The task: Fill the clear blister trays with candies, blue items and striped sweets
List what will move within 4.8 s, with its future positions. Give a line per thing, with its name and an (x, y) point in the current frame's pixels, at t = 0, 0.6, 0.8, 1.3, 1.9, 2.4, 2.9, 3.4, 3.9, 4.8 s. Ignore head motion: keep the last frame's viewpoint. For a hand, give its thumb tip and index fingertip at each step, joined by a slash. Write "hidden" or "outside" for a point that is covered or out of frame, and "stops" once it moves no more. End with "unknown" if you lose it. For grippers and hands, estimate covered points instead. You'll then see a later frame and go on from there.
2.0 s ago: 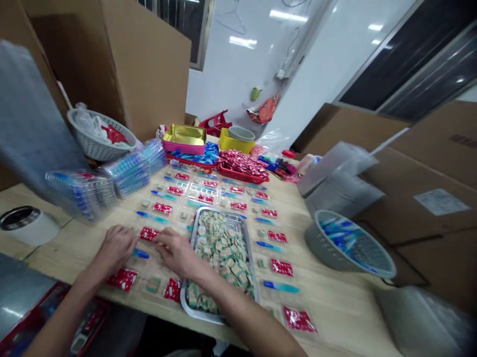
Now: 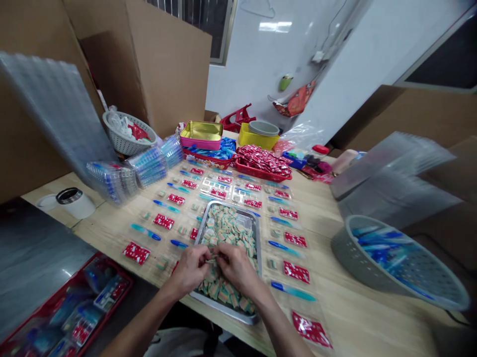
small stack of striped sweets: (212, 258) (210, 261) (210, 261) (210, 262) (209, 264) (209, 262) (210, 265) stops
left hand: (205, 265)/(209, 265) (203, 269)/(212, 258) (202, 270)/(212, 260) (202, 271)/(212, 260) (203, 272)/(210, 262) (201, 269)/(210, 264) (201, 274)/(210, 265) stops
right hand: (223, 258)/(216, 260) (221, 268)/(212, 262) (220, 267)/(211, 262) (220, 270)/(211, 268) (218, 271)/(209, 268) (219, 270)/(210, 265) (217, 273)/(208, 268) stops

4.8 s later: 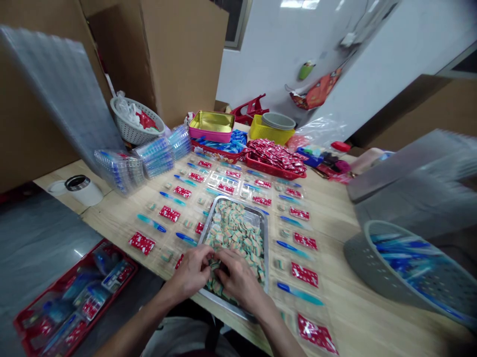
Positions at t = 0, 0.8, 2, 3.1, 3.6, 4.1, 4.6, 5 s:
left hand: (204, 268)/(216, 260) (206, 265)/(216, 257) (208, 250)/(208, 253) (216, 250)/(215, 257) (218, 251)/(217, 260) (222, 269)/(217, 266) (217, 267)/(214, 268) (222, 258)/(219, 258)
right hand: (222, 269)/(212, 263) (222, 268)/(212, 265) (209, 259)/(211, 253) (220, 258)/(222, 267) (221, 261)/(225, 266) (223, 258)/(225, 261) (226, 253)/(227, 256) (223, 256)/(225, 258)

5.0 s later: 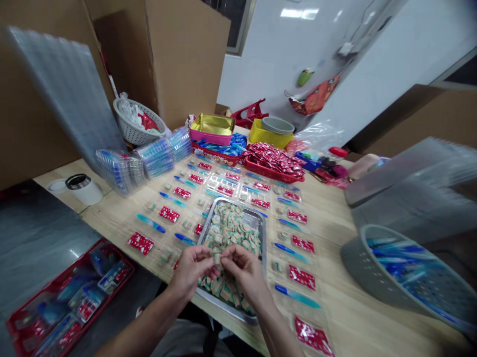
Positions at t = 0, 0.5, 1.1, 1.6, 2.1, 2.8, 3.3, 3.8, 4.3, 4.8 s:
small stack of striped sweets: (217, 259) (216, 258) (210, 264) (210, 264) (210, 263) (135, 225) (116, 234) (123, 232) stops
left hand: (221, 259)/(218, 259) (220, 269)/(220, 262) (203, 271)/(212, 267) (202, 273)/(211, 270) (203, 274)/(214, 255) (121, 248)/(127, 246) (113, 247)/(119, 237) (120, 247)/(123, 234) (140, 236)/(143, 230) (224, 266)/(232, 267)
right hand: (222, 257)/(224, 259) (221, 259)/(223, 262) (219, 269)/(212, 267) (219, 270)/(214, 271) (215, 267)/(208, 274) (137, 224)/(141, 224) (124, 228)/(122, 233) (126, 229)/(126, 235) (217, 232)/(213, 236) (242, 268)/(232, 261)

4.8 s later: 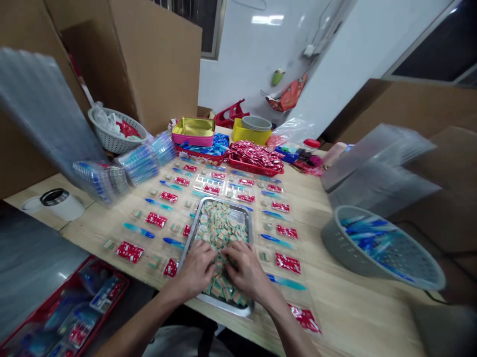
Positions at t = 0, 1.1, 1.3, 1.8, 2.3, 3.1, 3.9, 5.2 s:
small stack of striped sweets: hidden hidden hidden (219, 250) (216, 251) (212, 254) (201, 264) (215, 275)
left hand: (212, 263)/(220, 263) (210, 270)/(216, 271) (208, 267)/(212, 266) (214, 250)/(212, 248) (213, 253)/(216, 246) (202, 259)/(213, 252) (192, 271)/(200, 269) (214, 277)/(213, 277)
right hand: (229, 263)/(220, 257) (231, 264)/(227, 270) (235, 265)/(229, 269) (221, 253)/(223, 251) (220, 254)/(217, 248) (219, 259)/(216, 256) (208, 270)/(202, 267) (225, 278)/(218, 277)

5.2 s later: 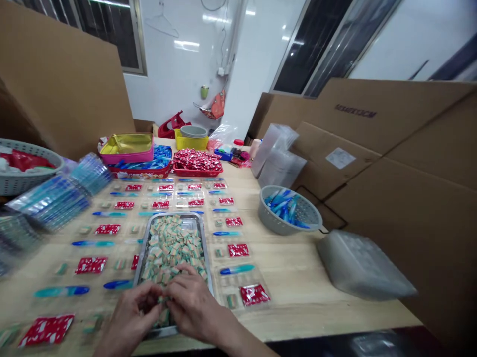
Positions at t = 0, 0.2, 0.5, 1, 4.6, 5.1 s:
metal tray of striped sweets: (172, 263) (172, 263) (172, 263) (172, 267) hidden (66, 283)
small stack of striped sweets: (163, 300) (168, 305) (189, 278) (199, 258) (179, 222) (180, 223)
left hand: (163, 303)/(164, 304) (168, 309)/(169, 309) (152, 285)/(153, 277) (135, 273)/(142, 267) unknown
right hand: (172, 299)/(164, 302) (178, 305)/(169, 309) (189, 283)/(185, 285) (194, 259)/(199, 258) (182, 225)/(178, 226) (182, 224)/(178, 224)

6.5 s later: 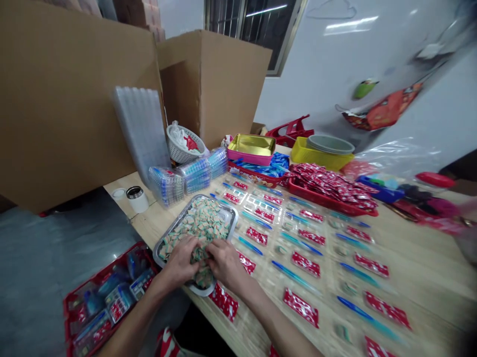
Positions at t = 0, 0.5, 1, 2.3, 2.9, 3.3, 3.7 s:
left hand: (196, 260)/(202, 252) (197, 250)/(202, 243) (195, 250)/(200, 244) (196, 241)/(197, 246) (185, 246)/(194, 244) (187, 250)/(196, 242) (190, 250)/(195, 248)
right hand: (209, 257)/(206, 258) (212, 240)/(211, 242) (207, 250)/(203, 246) (203, 233)/(208, 229) (199, 247)/(194, 243) (200, 249)/(192, 242) (202, 250)/(194, 245)

